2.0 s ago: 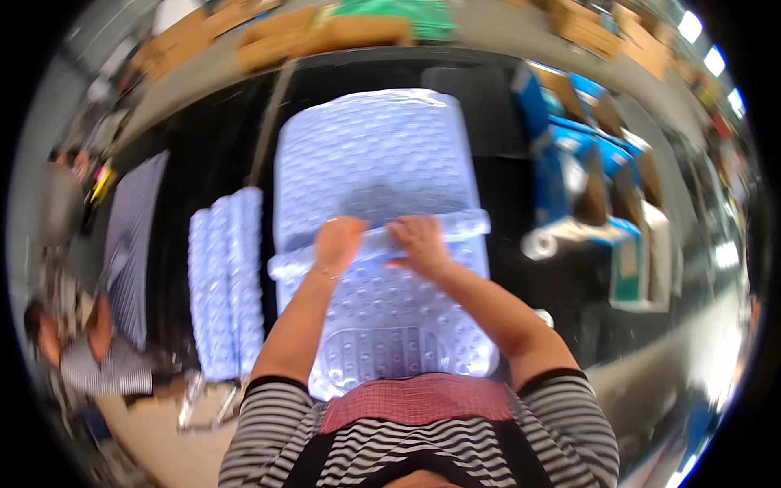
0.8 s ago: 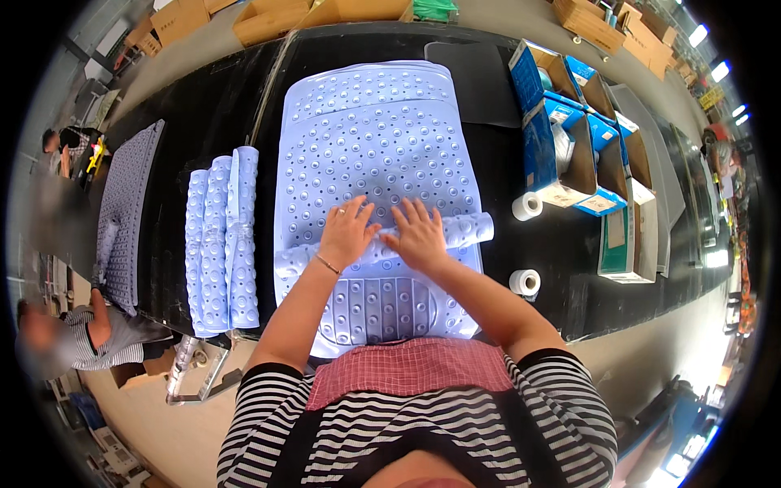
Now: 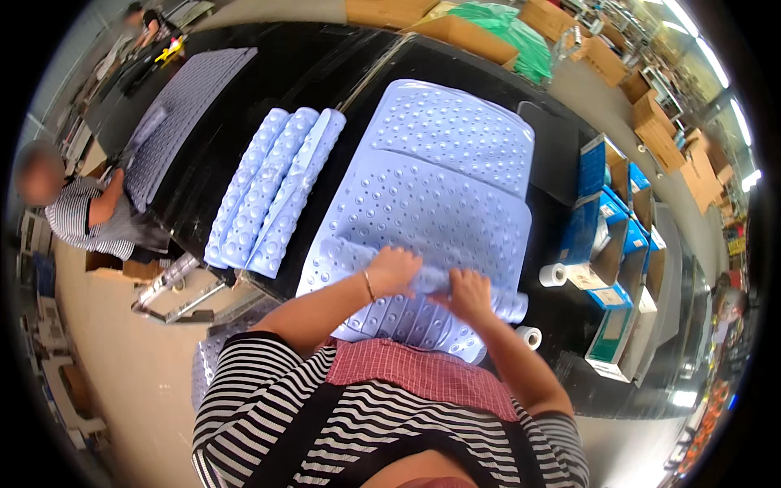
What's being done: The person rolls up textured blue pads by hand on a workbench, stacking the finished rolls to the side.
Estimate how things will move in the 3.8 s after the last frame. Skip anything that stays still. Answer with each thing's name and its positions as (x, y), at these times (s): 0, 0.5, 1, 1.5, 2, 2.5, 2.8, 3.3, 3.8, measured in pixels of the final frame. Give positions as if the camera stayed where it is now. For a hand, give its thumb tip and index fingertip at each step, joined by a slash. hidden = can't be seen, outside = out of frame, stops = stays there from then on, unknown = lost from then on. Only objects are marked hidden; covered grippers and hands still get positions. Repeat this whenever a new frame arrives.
light blue textured bath mat: (427, 271) (435, 249) (448, 215) (440, 230) (415, 293) (418, 296) (411, 296) (415, 300) (408, 306)
roll of clear wrapping film: (530, 337) (530, 337) (528, 338) (527, 340) (526, 341) (542, 307) (437, 279) (444, 319) (425, 328)
left hand: (413, 286)/(415, 259) (440, 254)/(435, 226) (431, 239)/(443, 195) (419, 243)/(421, 214) (393, 310)/(395, 283) (399, 312)/(401, 285) (412, 317)/(408, 278) (418, 280)/(417, 277) (420, 286)/(412, 286)
right hand: (435, 298)/(454, 273) (449, 252)/(464, 235) (462, 195)/(474, 188) (451, 254)/(460, 228) (526, 328)/(535, 315) (530, 291)/(529, 283) (432, 274)/(435, 265) (432, 303)/(448, 276) (423, 311)/(436, 288)

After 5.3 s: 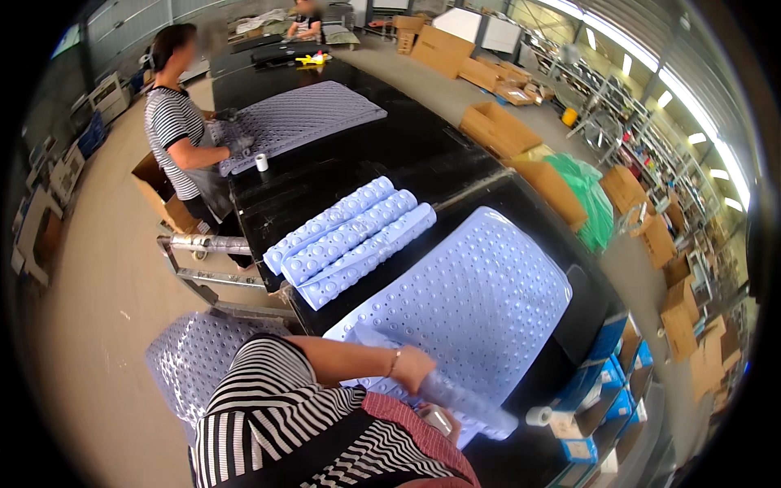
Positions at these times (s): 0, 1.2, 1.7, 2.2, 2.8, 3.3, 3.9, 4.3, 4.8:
light blue textured bath mat: (430, 382) (456, 392) (444, 416) (454, 386) (441, 399) (433, 418) (424, 374) (422, 374) (431, 363)
roll of clear wrapping film: (436, 421) (457, 369) (425, 432) (442, 371) (440, 381) (427, 436) (433, 385) (432, 395) (446, 377)
left hand: (409, 392)/(424, 374) (406, 381)/(429, 351) (391, 396)/(405, 368) (408, 367)/(426, 336) (394, 392)/(410, 364) (395, 410)/(407, 385) (422, 383)/(438, 363) (423, 384)/(438, 367) (426, 382)/(450, 355)
right hand: (421, 410)/(429, 397) (441, 355)/(450, 343) (398, 414)/(404, 399) (430, 351)/(441, 336) (425, 367)/(432, 355) (400, 420)/(406, 407) (434, 383)/(442, 371) (436, 391)/(439, 385) (451, 372)/(455, 364)

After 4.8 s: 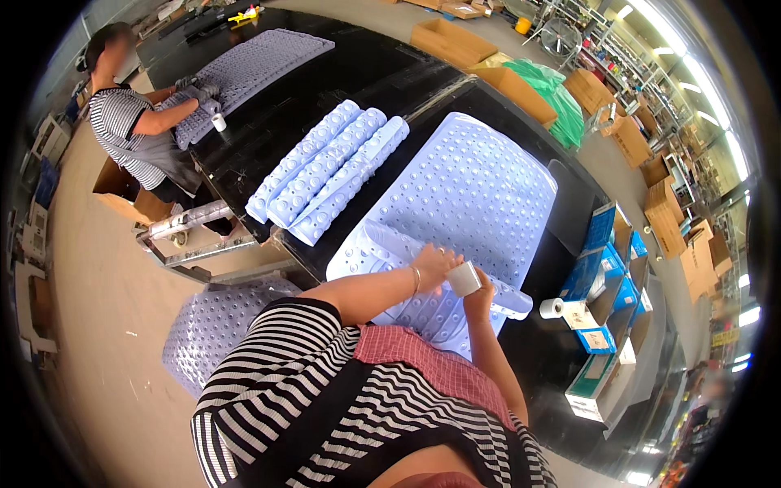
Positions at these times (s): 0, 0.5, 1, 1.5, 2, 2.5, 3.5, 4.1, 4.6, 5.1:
light blue textured bath mat: (445, 268) (442, 232) (338, 147) (349, 159) stops
light blue textured bath mat: (454, 220) (454, 220) (454, 220) (454, 220) (455, 231) (462, 238) (493, 250) (493, 250) (480, 247) (471, 250)
roll of clear wrapping film: (464, 279) (516, 339) (519, 365) stops
left hand: (441, 292)/(459, 261) (441, 256)/(454, 222) (343, 155)/(342, 128) (378, 197)/(386, 178) (355, 232)/(337, 232) (362, 232)/(342, 232) (404, 317)/(415, 288) (390, 324)/(416, 312) (419, 301)/(416, 296) (420, 303)/(441, 279)
right hand: (464, 277)/(466, 268) (517, 341)/(515, 335) (524, 367)/(518, 374) (496, 369)/(501, 366) (478, 338)/(485, 348) (471, 334)/(481, 339) outside (457, 328)/(456, 321) (449, 331)/(451, 326) (444, 306)/(456, 287)

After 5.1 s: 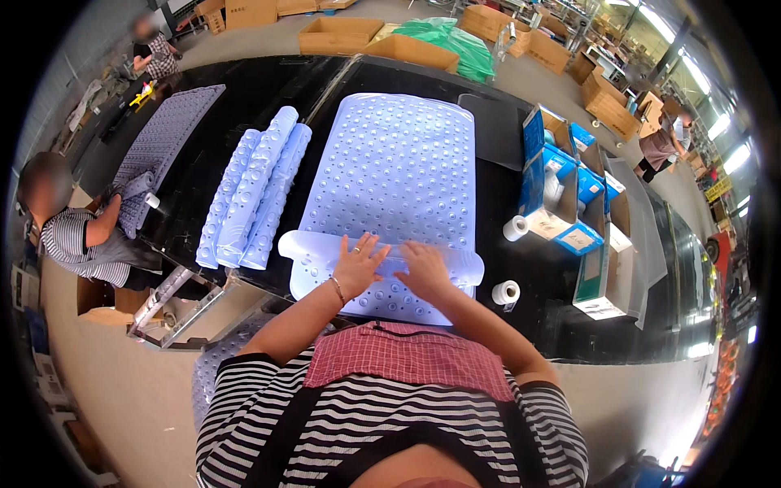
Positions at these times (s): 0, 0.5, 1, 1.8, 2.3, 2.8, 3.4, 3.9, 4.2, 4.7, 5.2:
light blue textured bath mat: (393, 207) (409, 202) (417, 206) (407, 195) (408, 194) (403, 191) (413, 192) (400, 193) (393, 205) (381, 205) (377, 199)
left hand: (379, 279)/(387, 248) (370, 291)/(369, 281) (376, 296)/(372, 287) (391, 290)/(396, 274) (398, 286)/(400, 275) (381, 289)/(381, 283) (386, 294)/(387, 288) (385, 289)/(376, 288) (391, 291)/(378, 288) stops
right hand: (401, 271)/(405, 249) (396, 292)/(399, 281) (396, 299)/(400, 288) (504, 106)/(524, 79) (518, 74)/(534, 41) (518, 85)/(528, 62) (470, 110)/(477, 104) (400, 297)/(404, 284) (406, 298)/(412, 290) (408, 294)/(418, 290) (411, 288)/(423, 285)

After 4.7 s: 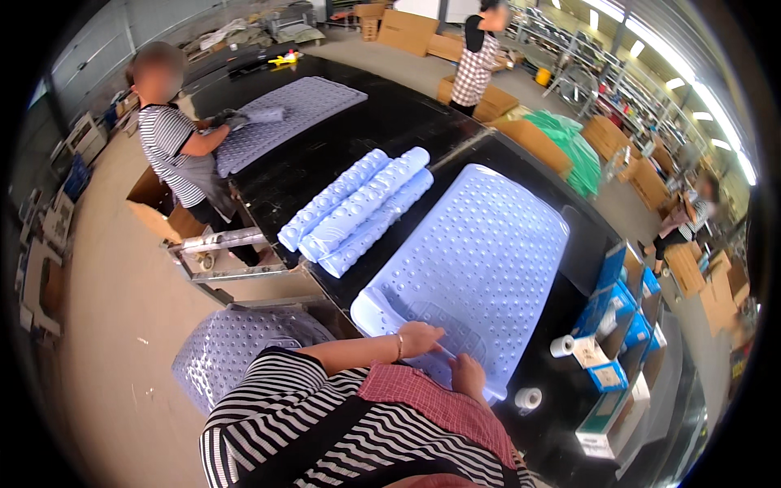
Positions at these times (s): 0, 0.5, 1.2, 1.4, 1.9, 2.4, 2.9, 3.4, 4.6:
left hand: (443, 350)/(433, 341) (436, 347)/(431, 341) (433, 353)/(433, 346) (426, 355)/(429, 344) (430, 348)/(430, 337) (426, 343)/(409, 320) (427, 331)/(425, 319) (428, 333)/(431, 321) (456, 310)/(457, 302)
right hand: (449, 362)/(458, 363) (454, 358)/(464, 361) (456, 360)/(473, 365) (459, 361)/(475, 369) (467, 359)/(479, 361) (454, 366)/(461, 354) (457, 350)/(463, 344) (453, 354)/(461, 340) (459, 327)/(472, 313)

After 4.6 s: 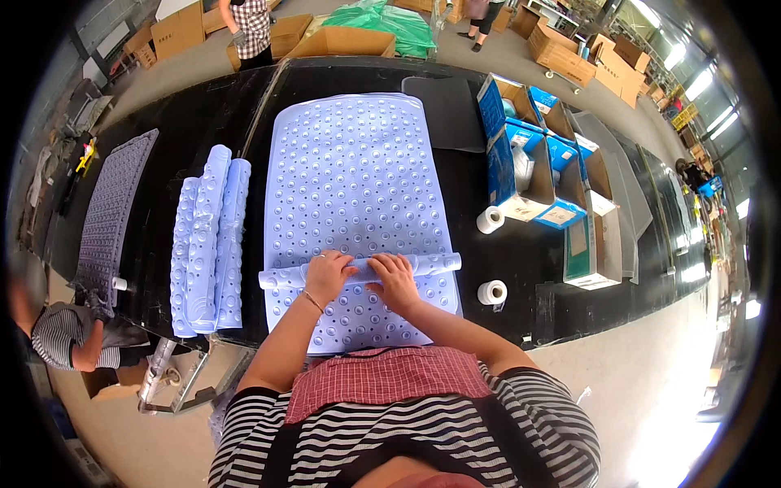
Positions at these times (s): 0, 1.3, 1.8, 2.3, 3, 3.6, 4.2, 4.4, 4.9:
light blue textured bath mat: (359, 226) (351, 227) (354, 221) (356, 206) (365, 251) (363, 222) (364, 234) (363, 249) (363, 221)
left hand: (356, 270)/(351, 262) (357, 238)/(347, 235) (360, 225)/(353, 222) (353, 212)/(343, 201) (358, 282)/(350, 258) (364, 229)/(355, 204) (354, 256)/(344, 226) (362, 268)/(346, 241) (357, 243)/(354, 214)
right hand: (370, 283)/(370, 263) (371, 239)/(374, 224) (377, 229)/(383, 219) (367, 231)/(374, 207) (385, 277)/(392, 253) (370, 216)/(382, 206) (379, 256)/(378, 228) (375, 272)/(373, 241) (371, 236)/(375, 211)

